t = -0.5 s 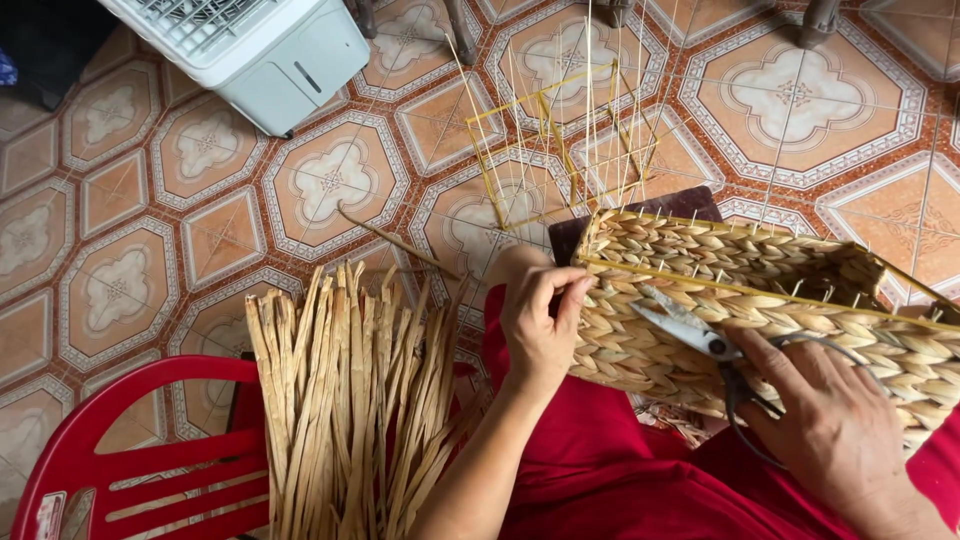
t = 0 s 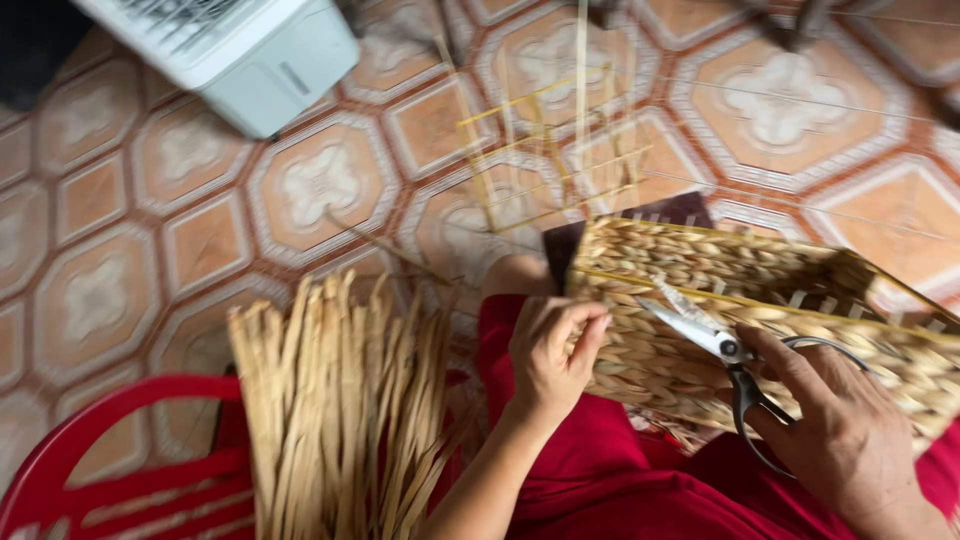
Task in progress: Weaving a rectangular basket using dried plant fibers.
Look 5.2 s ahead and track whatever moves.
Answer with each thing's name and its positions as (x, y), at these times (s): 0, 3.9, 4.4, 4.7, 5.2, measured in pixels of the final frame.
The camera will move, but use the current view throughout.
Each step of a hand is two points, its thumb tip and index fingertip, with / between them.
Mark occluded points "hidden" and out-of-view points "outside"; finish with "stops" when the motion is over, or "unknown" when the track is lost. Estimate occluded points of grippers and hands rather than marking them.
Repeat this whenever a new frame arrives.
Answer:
left hand: (602, 311)/(590, 306) (374, 355)/(368, 343) (388, 331)/(381, 319) (382, 330)/(377, 300) (382, 331)/(375, 320)

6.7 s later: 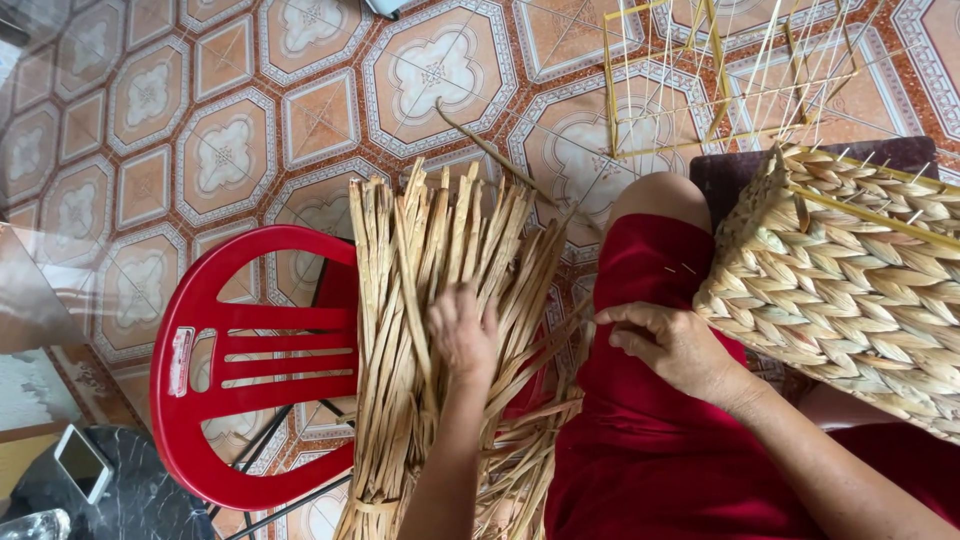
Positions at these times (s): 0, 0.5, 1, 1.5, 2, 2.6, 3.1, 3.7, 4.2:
long dried fiber strip: (483, 285) (540, 293) (806, 242) (850, 354) outside outside (892, 396) (895, 410) (889, 415)
left hand: (493, 297)/(472, 276) (525, 316)/(534, 317) (498, 273)/(499, 259) (744, 298)/(782, 293) outside outside (948, 377)/(918, 368) (953, 370)/(956, 353) (944, 363)/(921, 355)
right hand: (617, 343)/(601, 317) (601, 320)/(596, 273) outside outside outside outside (917, 371)/(923, 371) outside (926, 361)/(945, 360)

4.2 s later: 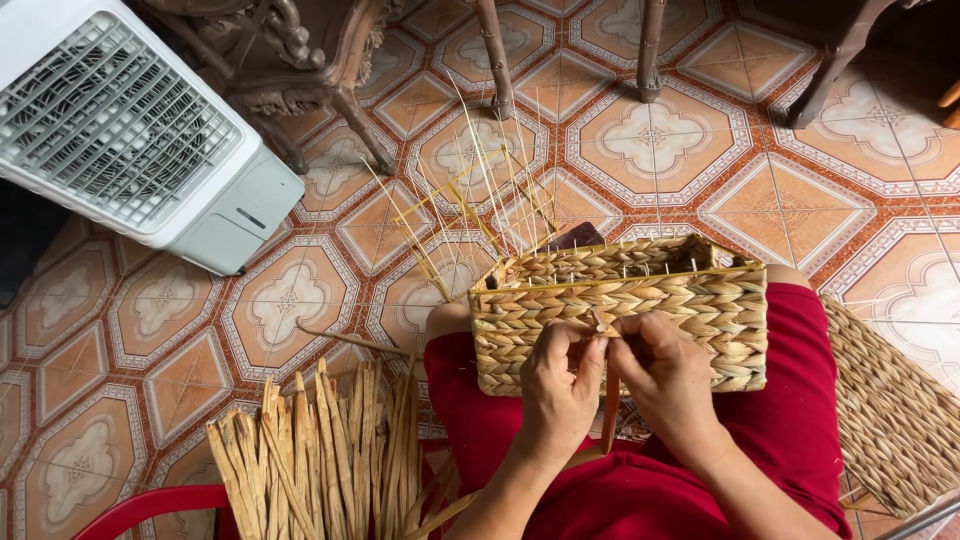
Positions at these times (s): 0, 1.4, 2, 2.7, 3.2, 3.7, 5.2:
black-handled scissors: hidden hidden hidden outside hidden hidden (700, 291)
long dried fiber strip: (610, 382) (322, 364) (276, 380) (549, 356) (621, 408) (626, 412) (626, 400)
left hand: (601, 335)/(593, 336) (111, 391)/(126, 387) (231, 329)/(248, 328) (567, 308)/(577, 299) (630, 332)/(636, 325) (649, 343)/(656, 329) (625, 342)/(630, 352)

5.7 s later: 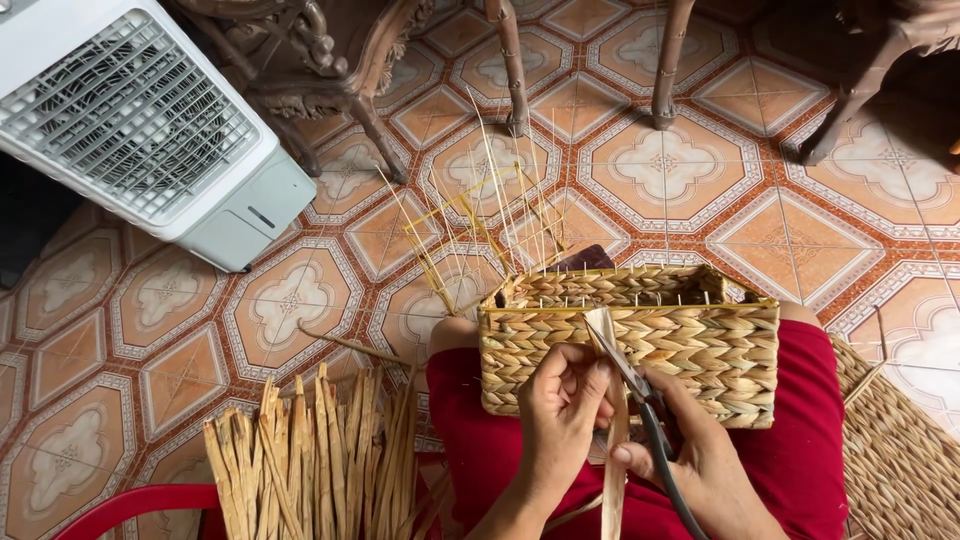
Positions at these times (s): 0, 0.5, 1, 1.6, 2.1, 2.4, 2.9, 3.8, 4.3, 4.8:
black-handled scissors: (642, 393) (641, 399) (756, 361) (723, 403) (725, 407) (720, 406) (747, 381) (625, 384) (639, 393) (739, 362)
long dried fiber strip: (617, 435) (621, 436) (536, 445) (480, 507) (463, 512) (470, 508) (493, 481) (596, 386) (608, 379) (566, 375)
left hand: (607, 364)/(607, 368) (610, 369)/(610, 374) (574, 388)/(577, 398) (584, 427)/(591, 420) (576, 429)/(584, 421) (583, 429)/(590, 423) (582, 402)/(587, 395) (571, 345)/(576, 342) (600, 362)/(598, 347) (563, 377)/(566, 369)
right hand: (618, 450)/(640, 377) (629, 451)/(632, 388) (771, 439)/(740, 334) (797, 499)/(695, 376) (808, 490)/(710, 379) (793, 491)/(700, 381) (783, 468)/(722, 372) (593, 460)/(632, 355) (624, 451)/(646, 368) (764, 417)/(747, 311)

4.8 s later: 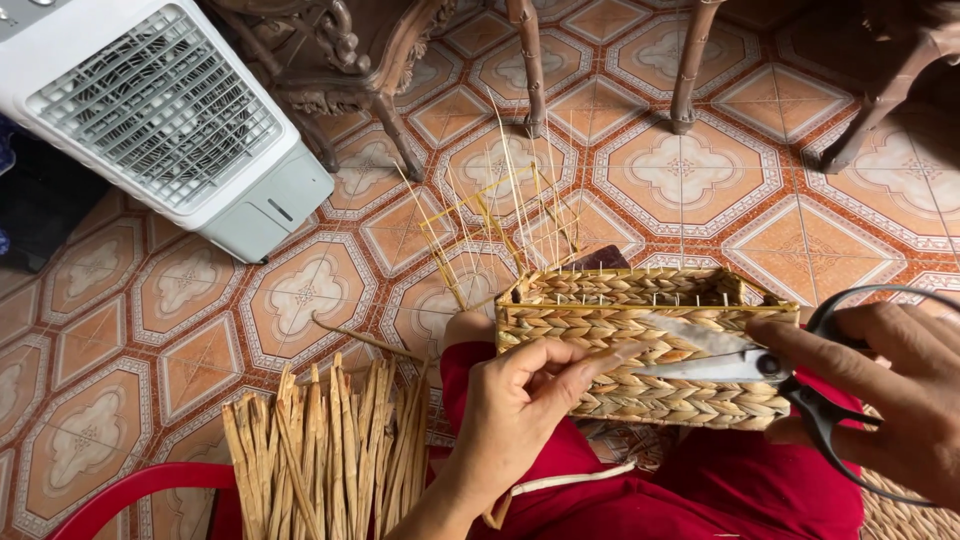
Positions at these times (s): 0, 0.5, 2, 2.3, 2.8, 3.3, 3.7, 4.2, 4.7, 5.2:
black-handled scissors: (768, 366) (759, 382) (752, 403) (747, 404) (786, 369) (665, 388) (743, 418) outside outside outside
long dried fiber strip: (593, 368) (615, 374) (590, 389) (592, 389) (635, 341) (516, 254) (490, 306) (541, 356) (531, 378) (534, 411)
left hand: (589, 369)/(593, 362) (603, 387)/(606, 371) (608, 401)/(612, 365) (613, 401)/(616, 334) (620, 347)/(628, 308) (479, 176)/(496, 160) (353, 216)/(357, 204) (387, 271)/(395, 268) (384, 299)/(391, 296) (386, 322)/(395, 317)
right hand: (789, 423)/(778, 316) (817, 442)/(742, 344) (813, 465)/(736, 362) (805, 471)/(743, 366) (755, 440)/(754, 347) (643, 420)/(643, 361) (731, 449)/(720, 391) (905, 498)/(905, 458) unknown

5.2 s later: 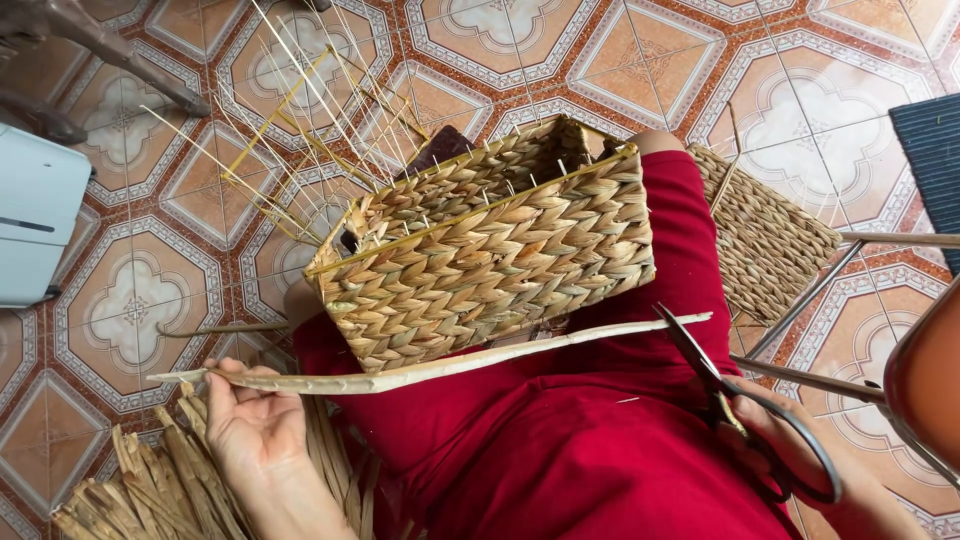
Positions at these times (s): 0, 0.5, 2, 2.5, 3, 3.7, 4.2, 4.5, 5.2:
rectangular woven basket: (487, 247) (487, 247) (490, 249) (554, 243) (425, 244) (423, 251) (436, 244) (439, 243) (432, 248)
long dried fiber strip: (427, 369) (421, 351) hidden (499, 337) (484, 334) (445, 324) (453, 323) (456, 325) (439, 332)
left hand: (203, 374)/(212, 363) (228, 400)/(232, 389) (387, 334)/(372, 318) (393, 352)/(385, 338) (356, 321)/(357, 305) (385, 324)/(374, 320) (396, 320)/(378, 303) (401, 322)/(383, 305) (392, 329)/(387, 306)
right hand: (744, 402)/(720, 400) (895, 327)/(843, 329) unknown

